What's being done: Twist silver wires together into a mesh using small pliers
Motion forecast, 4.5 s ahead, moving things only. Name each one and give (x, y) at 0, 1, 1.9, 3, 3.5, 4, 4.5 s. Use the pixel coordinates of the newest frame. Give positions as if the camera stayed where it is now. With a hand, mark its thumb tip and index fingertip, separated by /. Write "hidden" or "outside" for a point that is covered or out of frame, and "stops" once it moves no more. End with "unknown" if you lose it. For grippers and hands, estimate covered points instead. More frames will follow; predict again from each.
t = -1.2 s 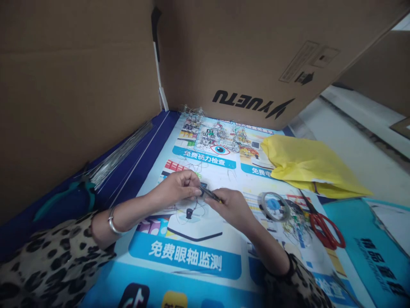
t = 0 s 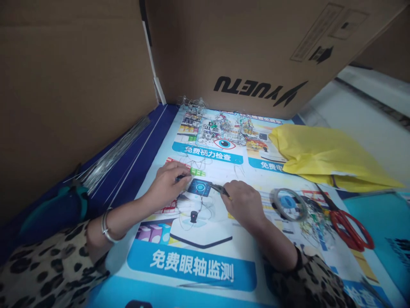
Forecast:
small dark pliers: (222, 190) (221, 189) (221, 190) (216, 190) stops
left hand: (189, 176)/(191, 177) (191, 177)/(192, 176) (191, 178)/(190, 183) (196, 181)/(194, 185) (196, 181)/(194, 185) (195, 180)/(194, 185) (192, 181)/(193, 183)
right hand: (226, 192)/(227, 195) (224, 192)/(226, 194) (224, 192)/(226, 194) (219, 190)/(220, 192) stops

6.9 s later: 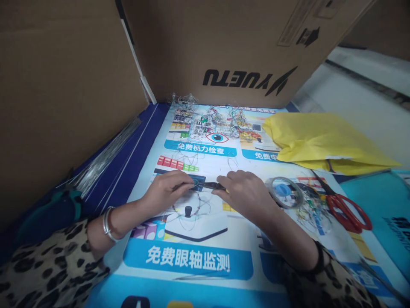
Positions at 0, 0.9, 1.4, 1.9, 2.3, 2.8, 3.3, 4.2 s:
small dark pliers: (216, 186) (207, 192) (201, 192) stops
left hand: (192, 185)/(194, 186) (185, 181)/(184, 183) (183, 183)/(183, 185) (183, 186)/(185, 189) (181, 188)/(185, 192) stops
right hand: (217, 192)/(222, 186) (208, 198)/(217, 194) (201, 195)/(211, 194) stops

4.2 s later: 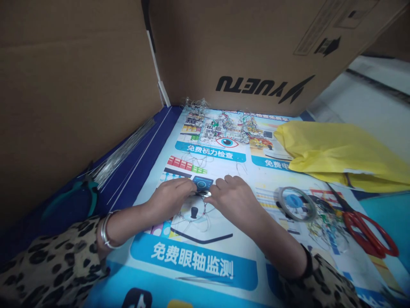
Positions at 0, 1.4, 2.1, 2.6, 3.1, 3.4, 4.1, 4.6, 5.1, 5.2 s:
small dark pliers: (208, 194) (216, 197) (220, 193) (219, 197) (219, 196) (218, 196) (218, 196) (219, 196) (224, 194) (226, 193)
left hand: (188, 191)/(193, 195) (191, 190)/(193, 192) (188, 190)/(188, 193) (187, 192)/(187, 196) (187, 191)/(187, 194) (187, 192)/(189, 191) (185, 192)/(185, 197) (187, 190)/(189, 194) (187, 194)/(194, 195) (187, 195)/(195, 195)
right hand: (207, 200)/(216, 196) (217, 201)/(226, 200) (219, 197)/(229, 198) (220, 200)/(229, 203) (218, 199)/(228, 201) (218, 200)/(228, 201) (217, 199)/(227, 201) (219, 199)/(227, 201) (224, 197)/(234, 200) (226, 196)/(236, 199)

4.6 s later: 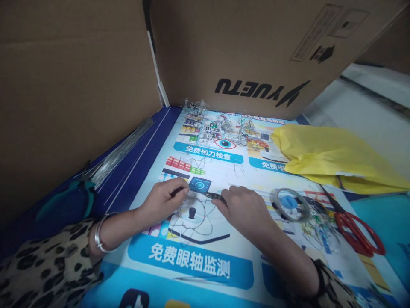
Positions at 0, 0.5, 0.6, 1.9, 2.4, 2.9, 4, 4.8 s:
small dark pliers: (217, 197) (221, 194) (223, 194) (202, 200) stops
silver wire mesh: (193, 198) (195, 201) (195, 201) (191, 205) stops
left hand: (185, 191)/(187, 195) (185, 195)/(192, 195) (185, 196)/(193, 196) (181, 218)/(191, 216) stops
right hand: (216, 199)/(225, 201) (221, 197)/(231, 201) (223, 196)/(233, 200) (205, 203)/(212, 198) (206, 205)/(212, 201) stops

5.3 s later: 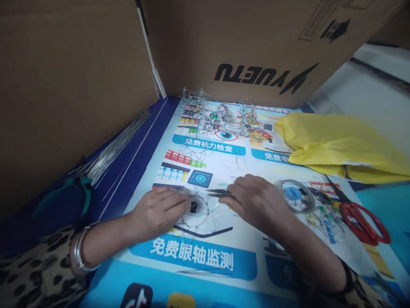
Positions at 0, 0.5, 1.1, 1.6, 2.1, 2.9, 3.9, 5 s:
small dark pliers: (222, 193) (220, 202) (219, 202) (222, 202) (227, 198) (218, 208) (217, 205) (216, 206)
left hand: (182, 206)/(193, 205) (189, 202)/(195, 200) (193, 201)/(200, 198) (192, 202)/(202, 200) (190, 202)/(204, 198) (190, 199)/(204, 197) (193, 196)/(200, 193) (198, 194)/(204, 195)
right hand: (223, 199)/(233, 199) (223, 209)/(232, 208) (221, 208)/(230, 207) (225, 209)/(233, 208) (230, 202)/(238, 202) (221, 212)/(229, 214) (220, 211)/(227, 211) (219, 211)/(228, 210)

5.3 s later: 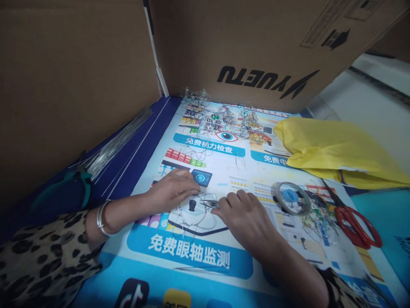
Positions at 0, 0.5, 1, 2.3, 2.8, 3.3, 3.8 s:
small dark pliers: (215, 204) (214, 197) (207, 194) stops
left hand: (197, 191)/(201, 194) (195, 190)/(202, 192) (190, 185)/(194, 190) (189, 186)/(192, 190) (189, 187)/(194, 188) (188, 188)/(193, 190) (189, 188)/(190, 193)
right hand: (216, 210)/(225, 209) (217, 203)/(227, 204) (208, 199)/(218, 202) (207, 198)/(216, 198) stops

